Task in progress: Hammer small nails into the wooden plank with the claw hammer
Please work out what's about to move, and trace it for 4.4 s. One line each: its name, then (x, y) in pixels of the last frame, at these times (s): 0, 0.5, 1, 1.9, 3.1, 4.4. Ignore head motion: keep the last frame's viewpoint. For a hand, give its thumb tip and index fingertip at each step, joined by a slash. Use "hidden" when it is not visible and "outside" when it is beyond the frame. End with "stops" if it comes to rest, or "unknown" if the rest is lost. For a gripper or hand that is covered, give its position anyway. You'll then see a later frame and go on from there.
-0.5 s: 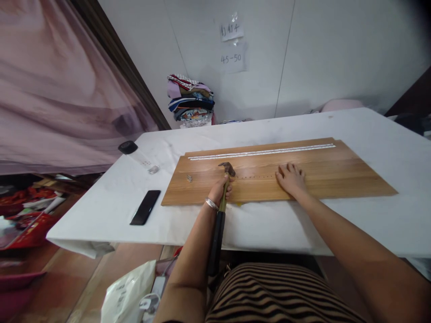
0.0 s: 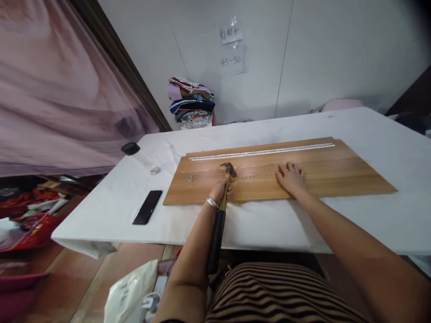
claw hammer with yellow and black handle: (222, 211) (222, 210) (226, 198) (270, 192) (267, 195) (271, 193)
left hand: (230, 172)/(232, 180) (230, 170)/(232, 179) (224, 159)/(226, 168) (221, 175)/(219, 174) (222, 178)/(219, 173) (218, 175)/(216, 174)
right hand: (277, 171)/(279, 167) (277, 171)/(278, 168) (274, 173)/(270, 169) (250, 156)/(252, 166) (243, 181)/(238, 180) (247, 180)/(240, 178)

